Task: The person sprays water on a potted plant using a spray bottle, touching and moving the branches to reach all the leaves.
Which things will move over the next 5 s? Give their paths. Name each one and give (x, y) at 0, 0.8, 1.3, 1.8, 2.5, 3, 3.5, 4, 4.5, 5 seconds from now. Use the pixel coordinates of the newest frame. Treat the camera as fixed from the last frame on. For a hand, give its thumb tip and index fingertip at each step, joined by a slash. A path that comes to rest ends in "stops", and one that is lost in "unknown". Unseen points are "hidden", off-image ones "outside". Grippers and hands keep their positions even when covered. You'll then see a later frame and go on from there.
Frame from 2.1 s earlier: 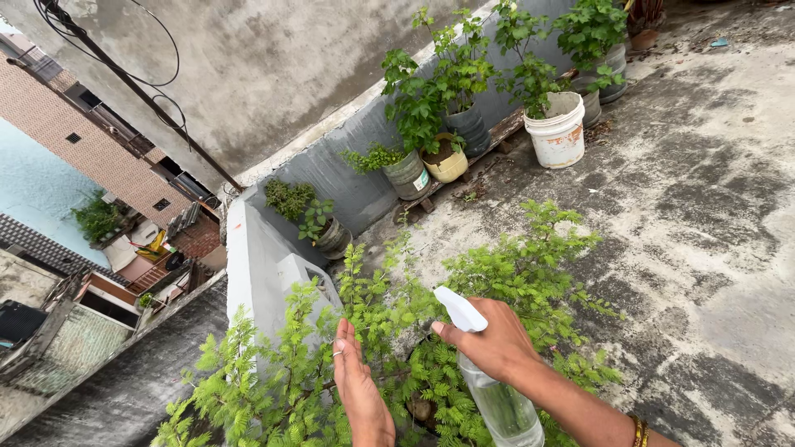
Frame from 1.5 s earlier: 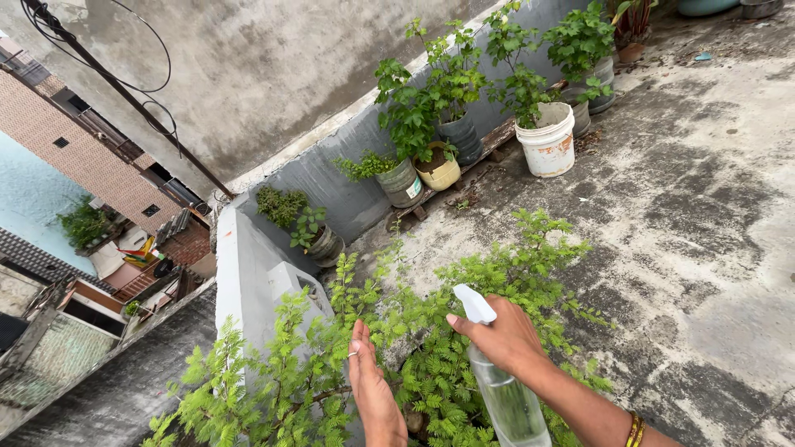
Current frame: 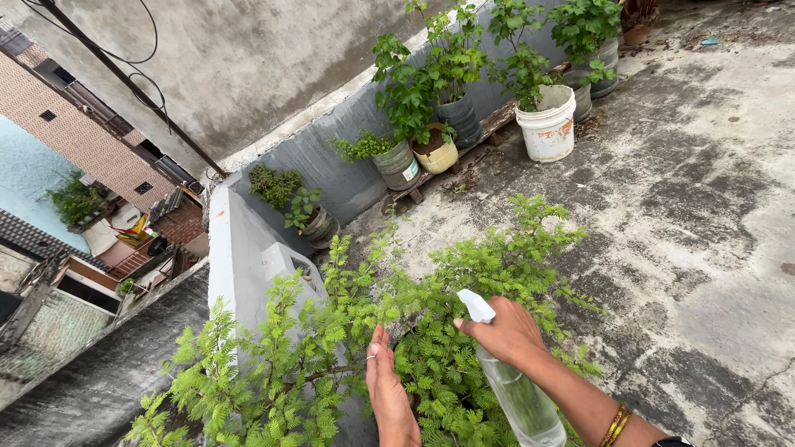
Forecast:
clear spray bottle with white nozzle: (509, 375) (512, 396) outside outside outside outside outside outside outside outside
left hand: (372, 341)/(376, 329) (424, 358)/(415, 345) (390, 396)/(371, 387) (334, 402)/(347, 441) (336, 424)/(354, 446) (365, 421)/(373, 444) outside outside outside outside
right hand: (459, 326)/(483, 333) (477, 360)/(481, 354) (378, 427)/(390, 352) (387, 407)/(387, 376) (393, 429)/(403, 405) (414, 426)/(434, 375) (442, 442)/(458, 398) outside/(476, 412) (402, 440)/(416, 393) (312, 434)/(315, 382)

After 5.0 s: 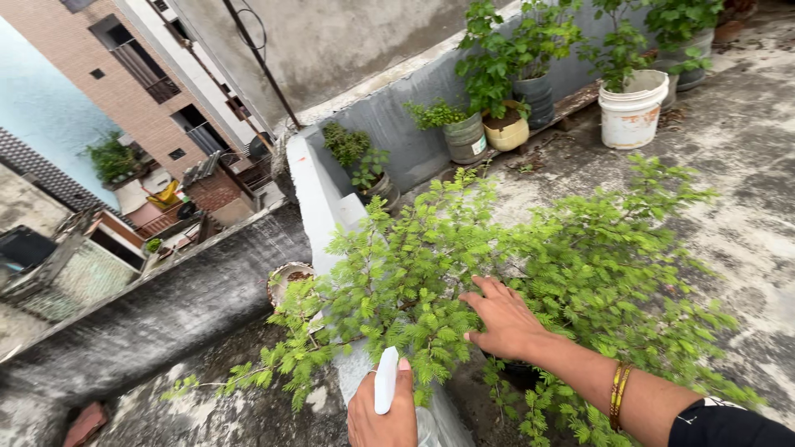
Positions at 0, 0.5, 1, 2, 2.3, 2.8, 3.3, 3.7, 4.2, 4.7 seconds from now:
clear spray bottle with white nozzle: (405, 416) (389, 409) (379, 397) (397, 419) (424, 434) outside outside outside outside outside
left hand: (403, 363)/(394, 376) (386, 356)/(391, 373) (376, 348)/(369, 361) (407, 372)/(395, 374) (435, 388)/(425, 400) (445, 403)/(429, 412) (386, 426)/(383, 443) (375, 430)/(374, 439) (384, 416)/(376, 431) (383, 419)/(369, 423)
right hand: (467, 337)/(464, 292) (445, 309)/(415, 268) (444, 329)/(430, 276) (472, 367)/(449, 317) (480, 365)/(465, 308) (491, 392)/(484, 333) (453, 406)/(440, 342) (444, 391)/(438, 335) (423, 387)/(411, 332) (418, 376)/(408, 326)

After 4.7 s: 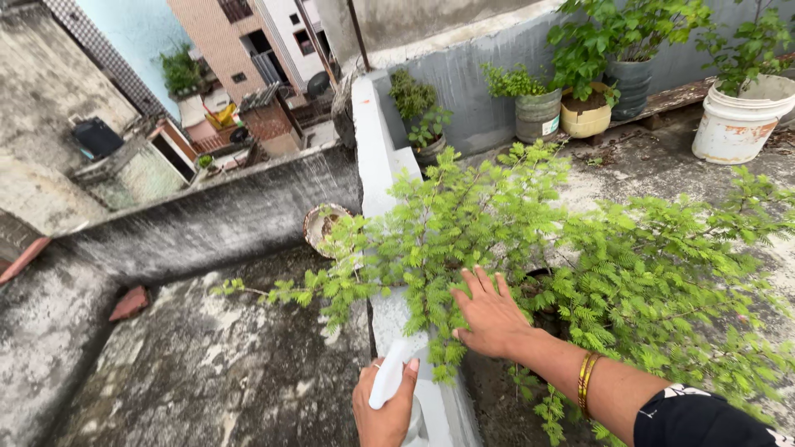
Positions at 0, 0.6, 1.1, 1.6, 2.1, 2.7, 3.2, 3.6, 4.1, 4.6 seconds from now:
clear spray bottle with white nozzle: (401, 407) (383, 392) (398, 404) (389, 399) (393, 391) (482, 387) (564, 399) (641, 401) (671, 379) (705, 341)
left hand: (416, 364)/(401, 365) (395, 363)/(382, 361) (411, 366)/(400, 373) (401, 351)/(387, 360) (401, 338)/(385, 342) (506, 383)/(492, 365) (589, 405)/(583, 400) (666, 398)/(664, 394) (696, 378)/(677, 368) (724, 336)/(717, 329)
right hand: (458, 335)/(456, 286) (469, 340)/(467, 297) (453, 325)/(443, 277) (442, 316)/(431, 265) (451, 327)/(435, 266) (528, 352)/(530, 300) (642, 350)/(642, 306) (721, 355)/(712, 315) outside outside/(771, 243)

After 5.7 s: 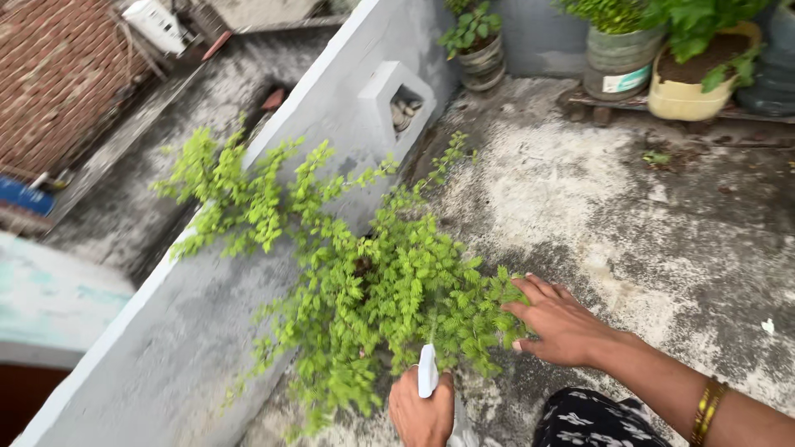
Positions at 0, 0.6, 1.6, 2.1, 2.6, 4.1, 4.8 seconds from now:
clear spray bottle with white nozzle: (443, 410) (524, 400) (669, 405) (684, 407) (659, 351) (627, 267) (611, 236)
left hand: (446, 373)/(431, 380) (506, 357)/(498, 367) (625, 367)/(623, 392) (623, 374)/(618, 404) (592, 335)/(593, 356) (589, 260)/(583, 281) (572, 227)/(565, 242)
right hand: (517, 349)/(507, 303) (558, 302)/(510, 268) (648, 267)/(585, 254) (627, 263)/(559, 255) (594, 248)/(535, 251) (610, 219)/(545, 223) (561, 200)/(509, 196)

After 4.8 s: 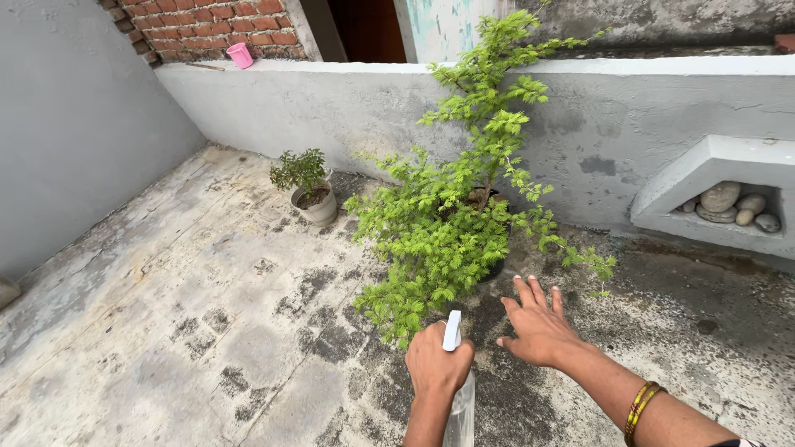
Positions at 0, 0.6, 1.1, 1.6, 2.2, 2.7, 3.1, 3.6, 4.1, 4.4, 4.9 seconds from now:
clear spray bottle with white nozzle: (457, 387) (473, 374) (550, 374) (698, 394) (702, 393) (688, 366) (673, 338) (633, 298) (624, 263) (622, 247) (612, 271)
left hand: (458, 345)/(451, 343) (479, 335)/(470, 341) (578, 303)/(543, 323) (660, 345)/(618, 316) (625, 309)/(600, 304) (574, 273)/(572, 278) (555, 262)/(555, 268) (532, 247)/(529, 255) (518, 239)/(503, 245) (508, 226)/(496, 234) (498, 232)/(484, 241)
right hand: (502, 345)/(508, 296) (518, 349)/(527, 306) (517, 371)/(528, 312) (674, 333)/(681, 349) (670, 331)/(697, 342) (648, 306)/(664, 314) (631, 287)/(644, 295) (590, 261)/(601, 269) (579, 232)/(585, 237) (577, 216)/(578, 218) (568, 244)/(576, 250)

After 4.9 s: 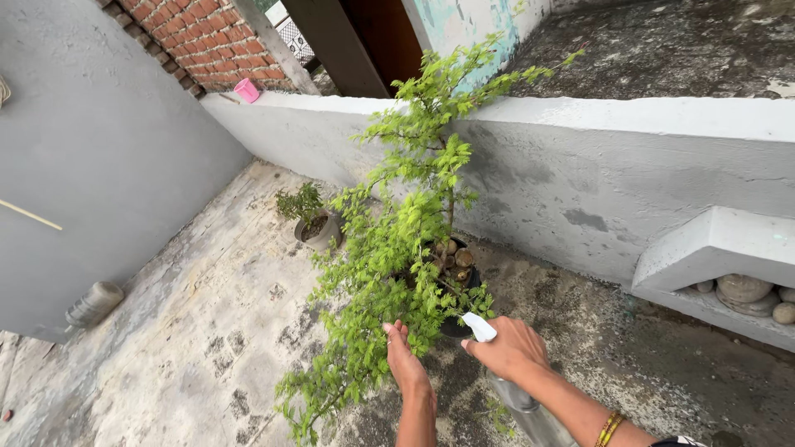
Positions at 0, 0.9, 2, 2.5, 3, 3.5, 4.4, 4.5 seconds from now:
clear spray bottle with white nozzle: (517, 387) (475, 382) (420, 425) (411, 423) (401, 415) (387, 423) (395, 439) (403, 439)
left hand: (386, 326)/(395, 320) (343, 328)/(371, 323) (326, 350)/(354, 339) (324, 348)/(343, 341) (319, 348)/(339, 340) (306, 361)/(328, 349) (295, 394)/(322, 382) (302, 391)/(329, 380)
right hand: (467, 347)/(484, 350) (433, 336)/(451, 336) (385, 381)/(405, 375) (377, 378)/(394, 377) (368, 380)/(383, 385) (353, 394)/(368, 391) (358, 407)/(369, 402) (367, 402)/(381, 395)

